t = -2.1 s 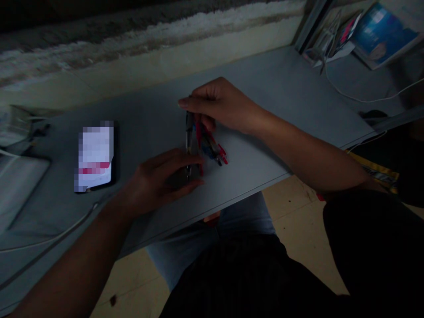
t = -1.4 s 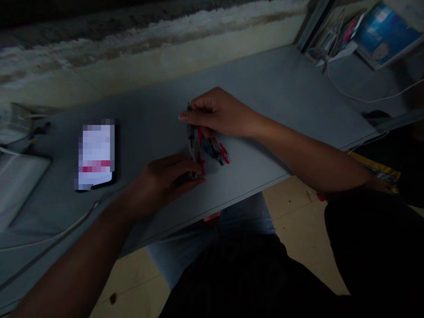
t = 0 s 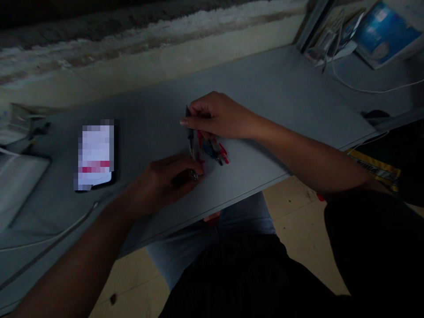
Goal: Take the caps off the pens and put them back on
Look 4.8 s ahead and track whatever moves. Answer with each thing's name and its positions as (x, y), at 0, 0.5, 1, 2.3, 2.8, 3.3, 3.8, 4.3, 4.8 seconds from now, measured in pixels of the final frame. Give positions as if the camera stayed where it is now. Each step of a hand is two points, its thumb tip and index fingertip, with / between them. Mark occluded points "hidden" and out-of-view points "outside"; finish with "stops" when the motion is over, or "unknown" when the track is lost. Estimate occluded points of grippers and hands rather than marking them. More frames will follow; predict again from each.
black-grip clear pen: (191, 143) (190, 146) (187, 147) (176, 154) stops
red-grip clear pen: (218, 146) (218, 146) (218, 146) (203, 150) (209, 137) (193, 116) (194, 119) (189, 131) (197, 140)
left hand: (198, 179)/(202, 177) (198, 176)/(200, 170) (200, 177)/(199, 168) (199, 172)/(198, 155) (200, 171)/(199, 160) (197, 164)/(197, 156) (179, 148)/(183, 147) (181, 149)/(180, 145) (190, 161)/(189, 168)
right hand: (178, 123)/(201, 129) (181, 129)/(198, 132) (181, 136)/(187, 128) (200, 145)/(192, 142) (208, 142)/(195, 122) (188, 129)/(195, 121) (155, 95)/(203, 122) (149, 109)/(210, 137) (163, 150)/(209, 148)

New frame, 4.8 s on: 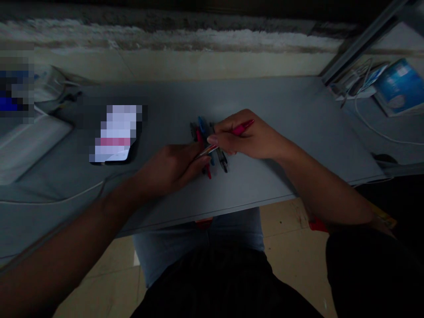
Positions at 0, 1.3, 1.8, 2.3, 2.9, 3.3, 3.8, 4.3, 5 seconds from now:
red-grip clear pen: (223, 141) (211, 133) (204, 131) (205, 125) (198, 137) (199, 132) (199, 133) (196, 138) (196, 139)
left hand: (207, 159)/(201, 165) (198, 142)/(200, 143) (196, 140)/(207, 127) (195, 139)/(205, 126) (200, 142)/(204, 137) (196, 138)/(200, 135) (197, 138)/(200, 135) (201, 141)/(197, 138) (203, 143)/(196, 140)
right hand: (195, 144)/(230, 152) (204, 133)/(213, 125) (204, 125)/(212, 126) (209, 119)/(218, 107) (201, 129)/(218, 133) (202, 129)/(220, 124) (203, 130)/(216, 119) (206, 140)/(214, 124) (205, 131)/(219, 135)

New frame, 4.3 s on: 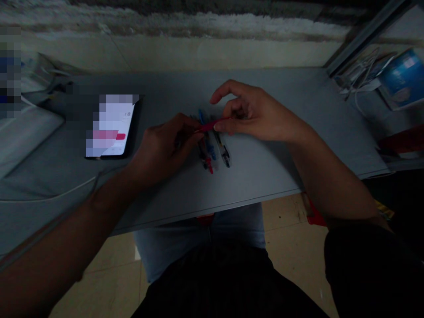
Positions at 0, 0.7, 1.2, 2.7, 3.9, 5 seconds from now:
red-grip clear pen: (197, 132) (197, 133) (195, 134) (189, 134) (208, 129) (211, 140)
left hand: (202, 136)/(198, 132) (204, 137)/(197, 134) (205, 137)/(198, 134) (202, 138)/(190, 139) (214, 154)/(207, 122) (222, 185)/(214, 175)
right hand: (208, 133)/(215, 117) (207, 124)/(221, 129) (209, 126)/(222, 130) (200, 106)/(229, 141) (200, 89)/(213, 112) (197, 128)/(212, 139)

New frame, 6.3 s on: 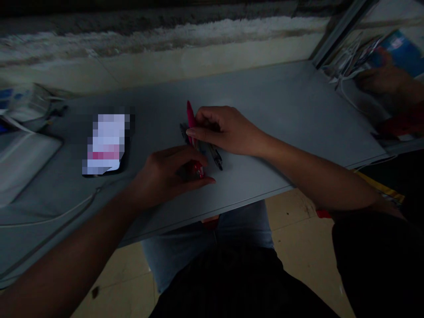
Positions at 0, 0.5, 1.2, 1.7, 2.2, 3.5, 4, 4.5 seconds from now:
red-grip clear pen: (195, 139) (196, 139) (198, 140) (229, 143) (228, 150) stops
black-grip clear pen: (213, 149) (213, 149) (213, 149) (213, 149) (208, 147) (206, 131) (214, 139) (205, 131)
left hand: (214, 183)/(205, 171) (213, 181)/(204, 171) (210, 187)/(206, 174) (210, 175)/(215, 164) (204, 164)/(207, 163) (199, 156)/(192, 156) (189, 145)/(195, 158) (180, 132)/(188, 154)
right hand: (185, 134)/(201, 136) (186, 138)/(201, 140) (179, 136)/(204, 141) (218, 133)/(229, 138) (210, 147)/(213, 145) (176, 143)/(203, 153) (186, 118)/(223, 141) (184, 126)/(209, 129)

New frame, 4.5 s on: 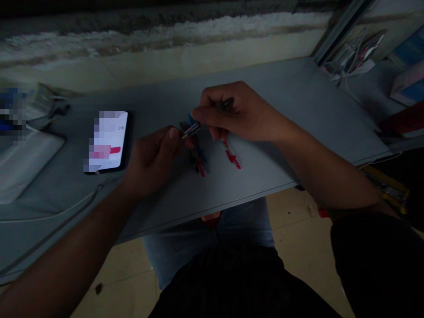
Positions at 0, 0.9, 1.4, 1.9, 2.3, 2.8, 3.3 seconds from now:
black-grip clear pen: (201, 123) (194, 134) (191, 131) (192, 127) (190, 125) (187, 131) (188, 135)
left hand: (178, 128)/(188, 151) (191, 143)/(194, 137) (188, 139)/(189, 131) (183, 132)/(187, 133) (184, 134)/(186, 130) (189, 139)/(188, 140) (191, 142)/(187, 143)
right hand: (182, 121)/(207, 124) (193, 135)/(196, 130) (188, 123)/(204, 126) (203, 124)/(199, 119) (197, 121)/(195, 116) (191, 127)/(195, 123) (188, 132)/(196, 130)

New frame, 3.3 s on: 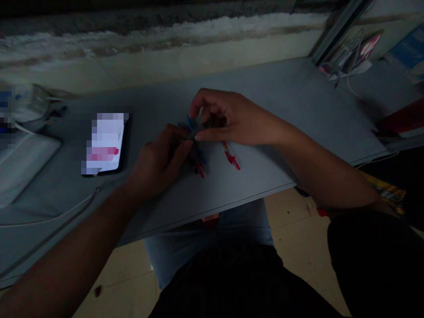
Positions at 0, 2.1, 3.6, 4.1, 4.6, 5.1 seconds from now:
black-grip clear pen: (187, 138) (203, 134) (200, 144) (200, 147) (199, 147) (211, 146)
right hand: (187, 135)/(195, 132) (182, 106)/(217, 123) (189, 120)/(209, 135) (189, 126)/(209, 138) (188, 132)/(209, 138) (201, 125)/(216, 132)

